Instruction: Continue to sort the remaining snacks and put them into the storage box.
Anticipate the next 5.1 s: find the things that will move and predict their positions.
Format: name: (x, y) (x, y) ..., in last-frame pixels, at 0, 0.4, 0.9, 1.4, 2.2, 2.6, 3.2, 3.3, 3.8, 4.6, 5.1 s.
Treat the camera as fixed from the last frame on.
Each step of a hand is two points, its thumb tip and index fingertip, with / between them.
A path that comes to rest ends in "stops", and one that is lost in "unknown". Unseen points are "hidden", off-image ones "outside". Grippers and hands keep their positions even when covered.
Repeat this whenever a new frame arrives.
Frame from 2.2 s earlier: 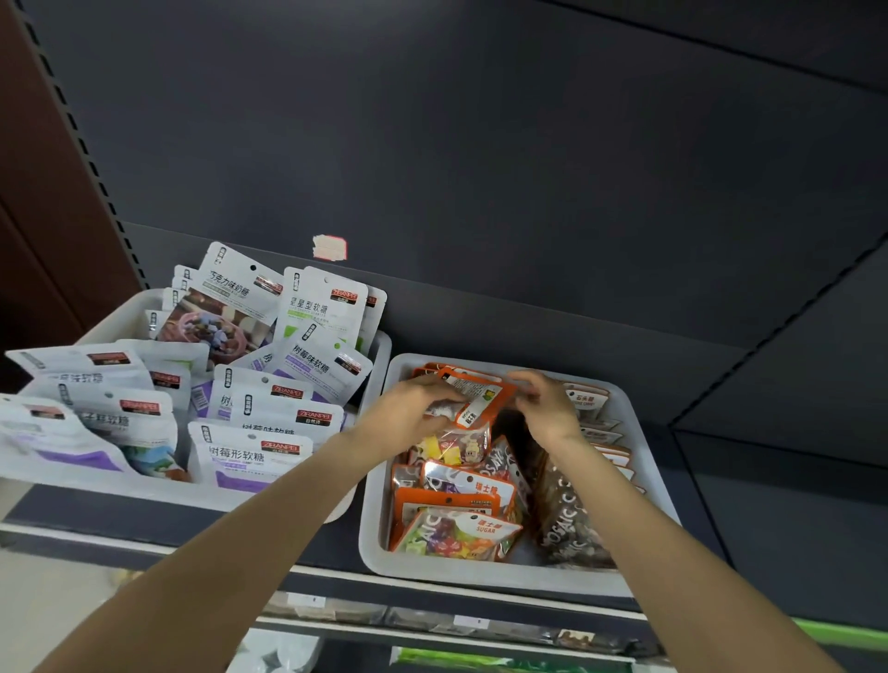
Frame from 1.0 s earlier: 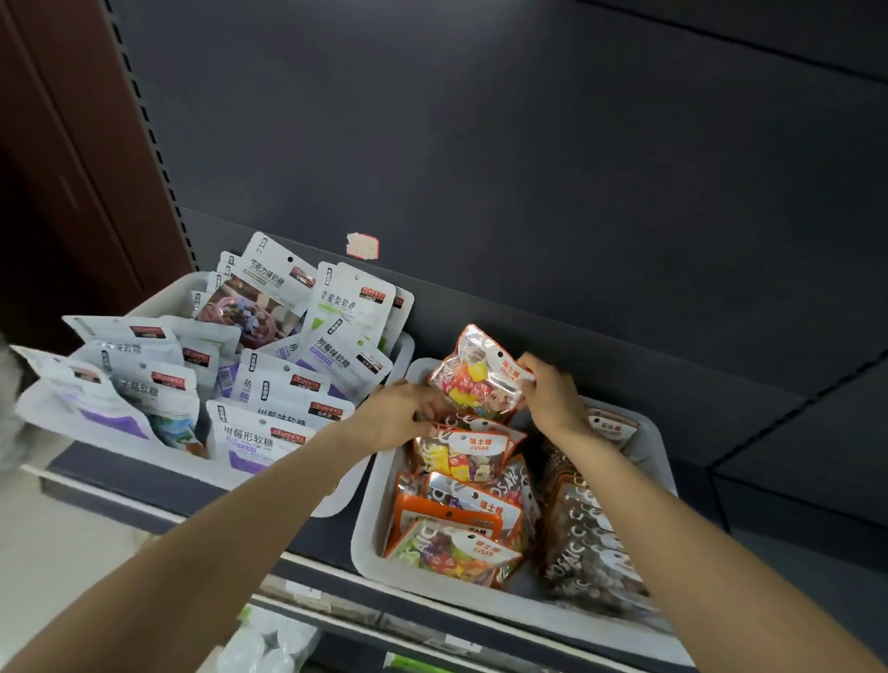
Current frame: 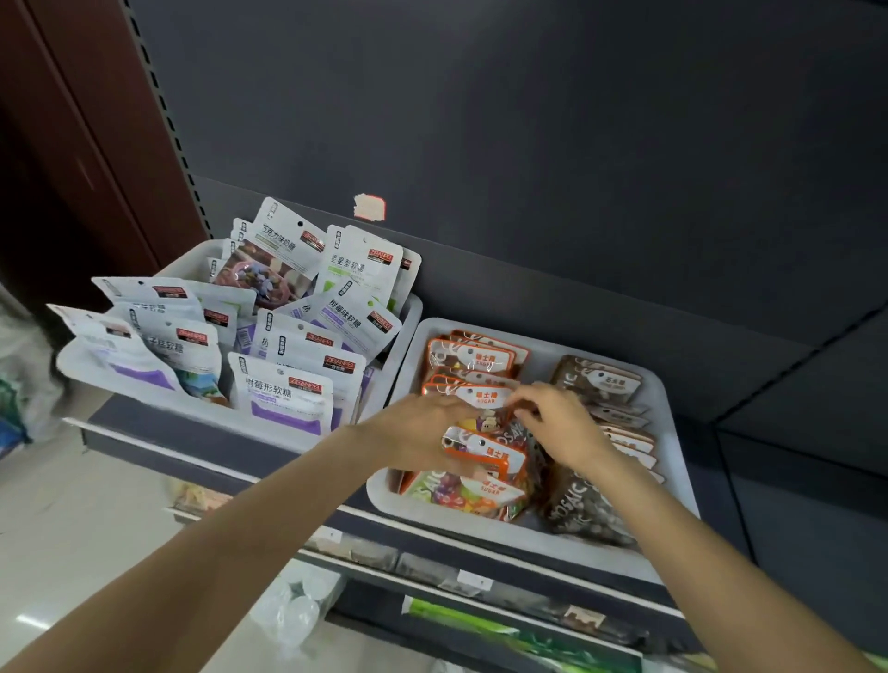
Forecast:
orange-edged fruit candy packet: (523, 446) (524, 453) (526, 461) (526, 463) (491, 423) (492, 433) (485, 449) (485, 449) (483, 447) (502, 456) (506, 425)
left hand: (483, 466)/(486, 404) (458, 471)/(475, 427) (510, 481)/(499, 417) (497, 487)/(497, 423) (471, 476)/(476, 388) (469, 468)/(484, 408) (469, 478)/(487, 455) (466, 474)/(484, 455) (452, 477)/(458, 450) (474, 475)/(488, 412) (457, 448)/(461, 407)
right hand: (516, 406)/(501, 396) (487, 435)/(478, 421) (530, 433)/(523, 394) (529, 413)/(523, 411) (493, 414)/(487, 400) (496, 415)/(486, 409) (499, 447)/(480, 387) (499, 449)/(478, 387) (502, 450)/(492, 426) (502, 430)/(503, 436) (520, 427)/(512, 399)

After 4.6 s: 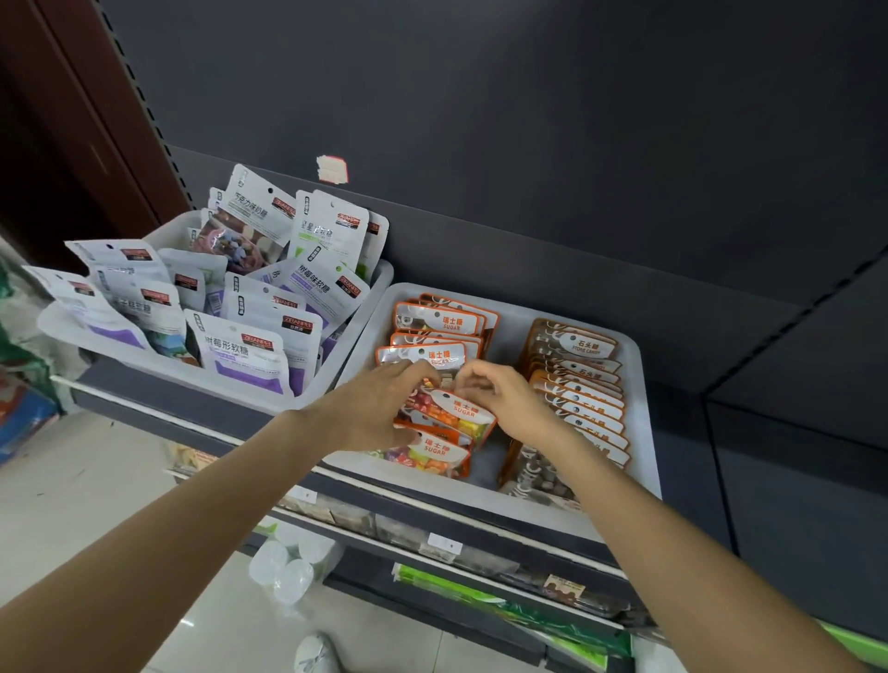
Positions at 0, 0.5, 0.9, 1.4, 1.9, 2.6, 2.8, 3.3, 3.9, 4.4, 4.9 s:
orange-edged fruit candy packet: (448, 413) (452, 382) (452, 382) (452, 382) (452, 382) (448, 383) (450, 392) (459, 404) stops
orange-edged fruit candy packet: hidden hidden hidden hidden hidden (492, 418) (498, 408) (497, 372) (487, 358) (491, 374) (488, 346)
left hand: (423, 433)/(441, 372) (411, 408)/(420, 369) (410, 399)/(414, 361) (402, 398)/(408, 362) (404, 399)/(409, 362) (400, 399)/(410, 365) (403, 392)/(415, 367) (452, 416)/(467, 379) (486, 356)/(478, 340) (488, 343)/(478, 335) (446, 324)/(445, 310)
right hand: (456, 391)/(454, 395) (481, 390)/(477, 363) (483, 410)/(478, 387) (487, 402)/(484, 399) (486, 403)/(487, 400) (507, 378)/(505, 369) (513, 364)/(511, 360) (514, 328)/(518, 327) (484, 339)/(483, 329) (496, 364)/(489, 332) (494, 309)/(498, 313)

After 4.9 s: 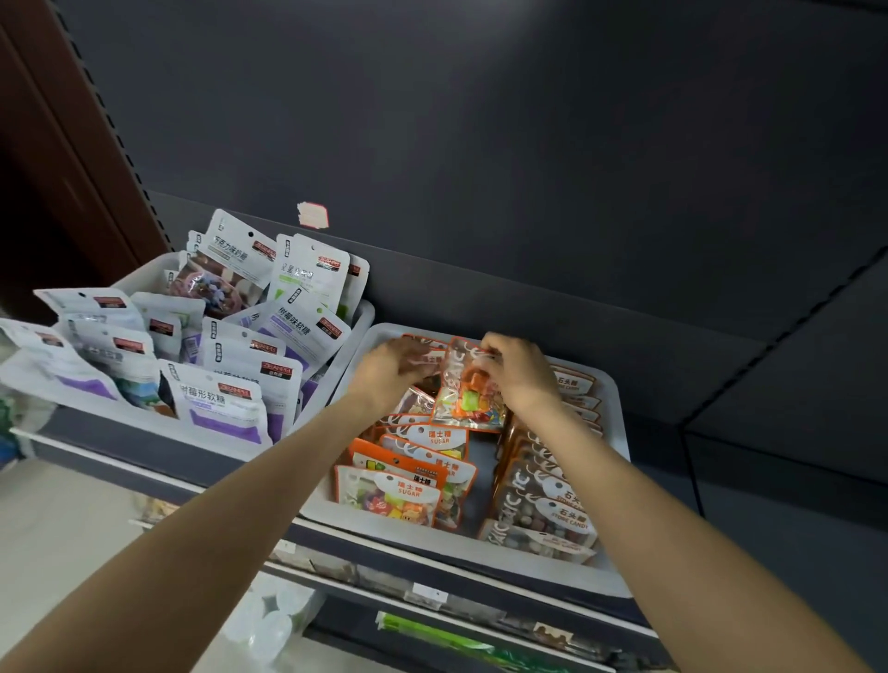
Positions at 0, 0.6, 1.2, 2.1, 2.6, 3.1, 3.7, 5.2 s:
orange-edged fruit candy packet: (470, 387) (445, 389) (406, 415) (419, 420) stops
orange-edged packet with yellow candies: (401, 393) (401, 393) (405, 389) (410, 384) (402, 392) (424, 405) stops
left hand: (428, 366)/(427, 352) (394, 450)/(412, 443) (375, 392)/(380, 367) (372, 407)/(382, 383) (389, 402)/(384, 360) (398, 397)/(413, 386) (386, 365)/(385, 339) (376, 360)/(381, 322)
right hand: (475, 351)/(480, 354) (462, 345)/(461, 341) (409, 412)/(395, 403) (418, 369)/(415, 366) (414, 379)/(413, 382) (438, 393)/(436, 389) (447, 356)/(440, 352) (446, 372)/(460, 346)

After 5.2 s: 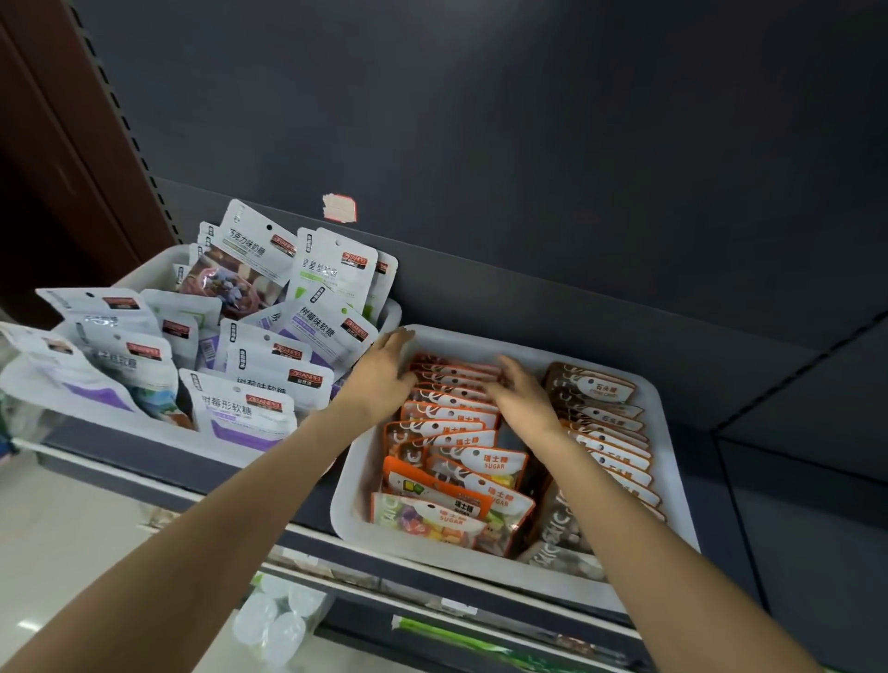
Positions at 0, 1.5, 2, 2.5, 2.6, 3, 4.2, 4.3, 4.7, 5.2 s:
orange-topped fruit candy packet: (437, 487) (435, 496) (446, 485) (488, 486) (489, 478) (469, 481) (457, 475) stops
left hand: (410, 367)/(414, 324) (398, 506)/(420, 478) (424, 452)/(434, 437) (497, 512)/(477, 463) (507, 529)/(480, 460) (432, 467)/(456, 433) (434, 467)/(446, 427) (428, 470)/(434, 433) (427, 458)/(428, 372) (429, 437)/(448, 390)
right hand: (483, 379)/(495, 350) (487, 480)/(484, 454) (468, 483)/(469, 472) (512, 473)/(505, 476) (507, 469)/(498, 476) (498, 460)/(497, 405) (472, 444)/(470, 410) (499, 454)/(500, 406) (478, 446)/(488, 403) (474, 421)/(474, 416)

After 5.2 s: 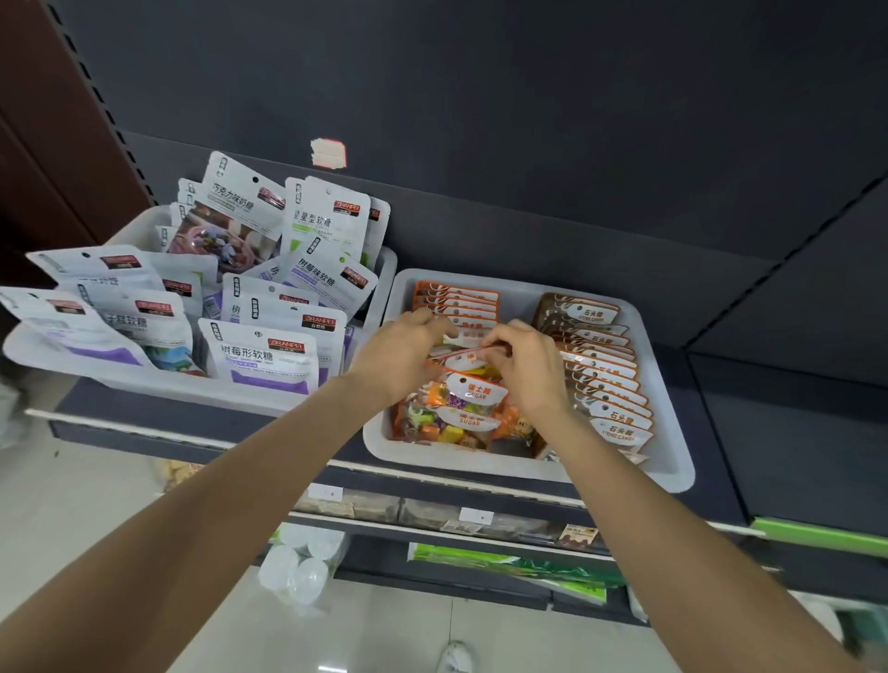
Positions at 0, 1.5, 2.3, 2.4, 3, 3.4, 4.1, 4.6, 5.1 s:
orange-topped fruit candy packet: (473, 393) (455, 390) (453, 399) (453, 399) (453, 399) (453, 399) hidden hidden hidden
left hand: (442, 365)/(455, 322) (440, 402)/(441, 334) (434, 386)/(435, 336) (433, 389)/(430, 340) (437, 338)/(401, 285) (452, 340)/(427, 282) (570, 348)/(569, 316) (580, 342)/(562, 318) (605, 385)/(578, 355)
right hand: (482, 348)/(480, 344) (476, 382)/(472, 360) (488, 382)/(513, 348) (462, 386)/(481, 354) (458, 324)/(477, 303) (480, 339)/(496, 296) (607, 363)/(623, 332) (609, 354)/(620, 317) (617, 408)/(616, 365)

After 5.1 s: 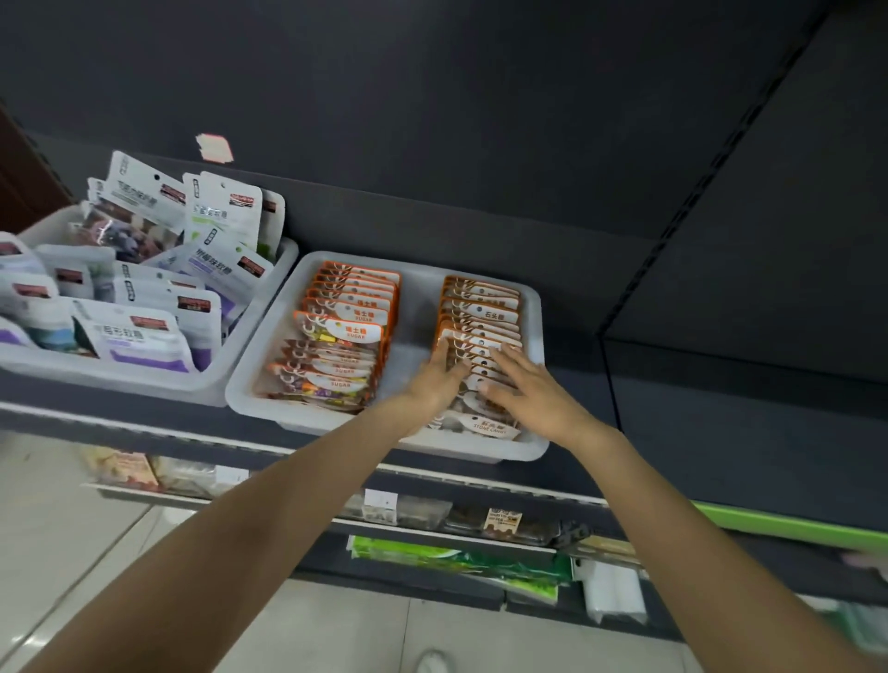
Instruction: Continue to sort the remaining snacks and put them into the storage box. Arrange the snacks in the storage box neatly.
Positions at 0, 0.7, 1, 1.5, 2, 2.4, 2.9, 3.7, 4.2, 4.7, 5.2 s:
white chocolate candy pouch: (132, 208) (132, 208) (132, 208) (132, 208) (132, 208) (132, 208) (114, 211) (162, 235) (134, 239) (157, 245) (112, 212)
left hand: (472, 361)/(458, 335) (346, 331)/(352, 310) (148, 290)/(157, 275) (110, 289)/(128, 238) (157, 262)/(171, 230) (113, 212)/(112, 169) (71, 182)/(72, 182) (75, 203)/(96, 185) (63, 210)/(92, 184) (70, 226)/(94, 198) (69, 223)/(87, 225)
right hand: (475, 381)/(490, 342) (391, 329)/(380, 316) (235, 308)/(229, 288) (178, 301)/(183, 291) (218, 246)/(242, 218) (189, 237)/(204, 193) (168, 222)/(191, 180) (177, 202)/(187, 197) (120, 218)/(131, 203) (152, 208)/(178, 216) (106, 170)/(121, 188)

